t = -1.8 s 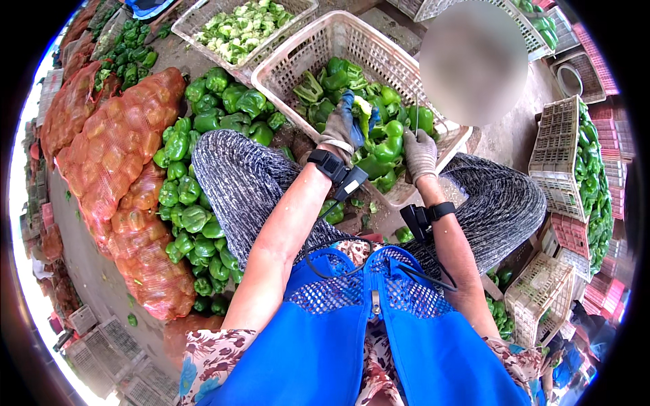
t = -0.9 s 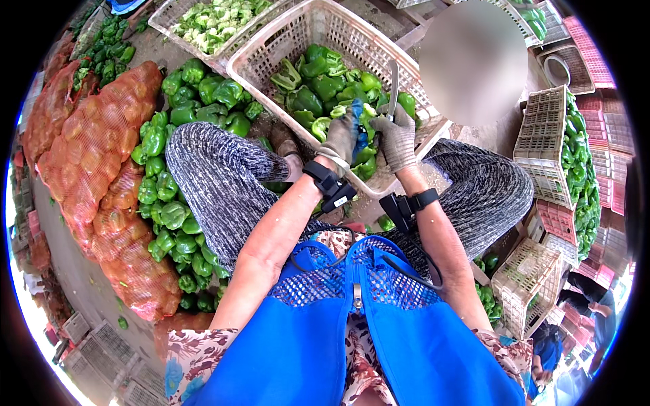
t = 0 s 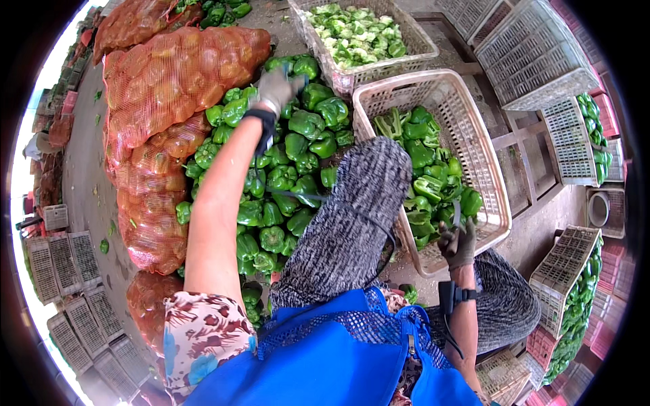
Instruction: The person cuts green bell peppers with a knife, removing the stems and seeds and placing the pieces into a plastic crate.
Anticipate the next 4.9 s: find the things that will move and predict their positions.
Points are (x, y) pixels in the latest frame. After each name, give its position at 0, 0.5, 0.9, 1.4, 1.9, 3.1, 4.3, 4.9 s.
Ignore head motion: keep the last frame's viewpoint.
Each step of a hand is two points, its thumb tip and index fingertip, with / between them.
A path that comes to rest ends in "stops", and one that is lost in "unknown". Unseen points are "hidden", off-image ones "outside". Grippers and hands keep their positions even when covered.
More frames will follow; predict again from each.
curved knife: (456, 218) (447, 216) (449, 195) (464, 191) (484, 185) hidden (453, 211) (469, 209)
green bell pepper: (306, 124) (306, 121) (311, 91) (465, 227) (441, 201) (412, 201) (428, 229) (444, 228)
left hand: (310, 76)/(289, 64) (316, 128)/(288, 113) (296, 94)/(309, 82) (442, 237)/(496, 214) (426, 196)/(436, 187) (407, 207)/(403, 175) (404, 243)/(437, 234) (444, 236)/(452, 216)
right hand: (471, 217)/(457, 218) (449, 223)/(439, 224) (448, 210)/(441, 208) (496, 207)/(472, 190) (463, 213)/(464, 197) (412, 225)/(432, 205) (447, 227)/(442, 231) (469, 224)/(450, 219)

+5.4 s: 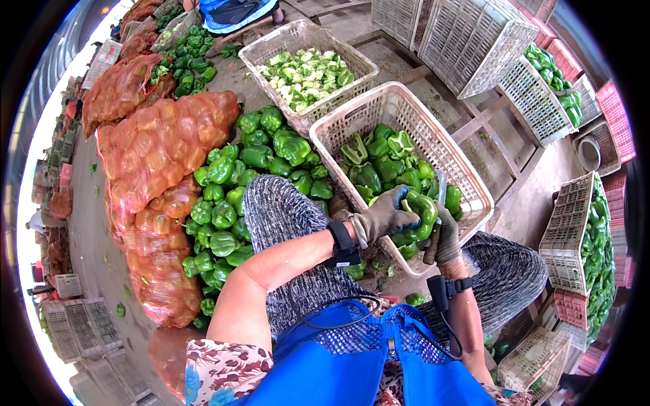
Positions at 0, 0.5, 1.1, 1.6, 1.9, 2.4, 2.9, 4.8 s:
curved knife: (441, 193) (452, 184) (439, 176) (446, 195) (443, 198) (448, 197) (454, 200) hidden
green bell pepper: (416, 216) (410, 204) (402, 198) (409, 216) (410, 221) (415, 218) (422, 220) hidden
pepper core with seeds: hidden hidden (377, 153) (293, 78) hidden hidden hidden hidden
left hand: (417, 218)/(417, 198) (398, 201)/(397, 189) (379, 165)/(368, 138) (295, 86)/(287, 76) (300, 111)/(299, 103) (322, 88)/(317, 89) (314, 79)/(307, 71) unknown
right hand: (440, 204)/(422, 204) (431, 196)/(420, 200) (429, 191)/(412, 193) (439, 212)/(425, 215) (437, 214)/(423, 218) (442, 210)/(428, 213) (447, 213)/(433, 214) (448, 193)/(437, 197)

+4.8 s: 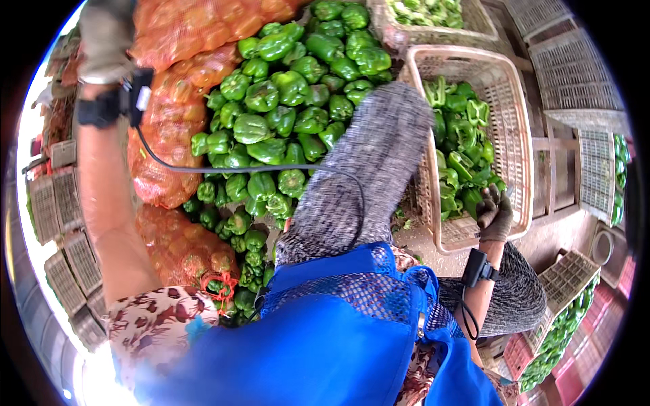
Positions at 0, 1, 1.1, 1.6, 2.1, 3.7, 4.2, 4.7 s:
curved knife: hidden (488, 174) (490, 171) (505, 114) (528, 142) (535, 157) (542, 161) (516, 160)
blemished green bell pepper: hidden (267, 92) (265, 95) (354, 18) (502, 160) (487, 162) (502, 153) (450, 115)
right hand: (505, 191)/(494, 187) (482, 183)/(476, 177) (483, 182)/(477, 174) (498, 140)/(482, 132) (515, 185)/(505, 164) (516, 196)/(506, 176) (519, 184)/(515, 161) (498, 172)/(502, 155)

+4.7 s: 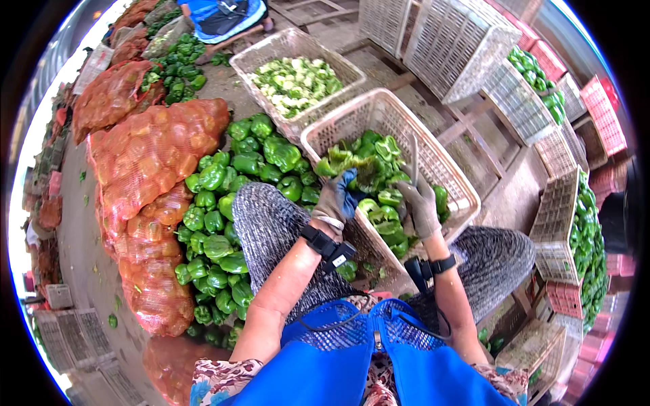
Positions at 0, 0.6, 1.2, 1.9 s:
curved knife: (414, 164) (425, 174) (415, 188) (414, 209)
blemished green bell pepper: (350, 167) (282, 34) hidden hidden
left hand: (355, 171)/(364, 166) (279, 50)/(286, 50) (162, 206)/(166, 208) (245, 216)/(227, 194)
right hand: (402, 184)/(404, 169) (414, 189)/(413, 181) (411, 200)/(403, 194) (415, 217)/(407, 214)

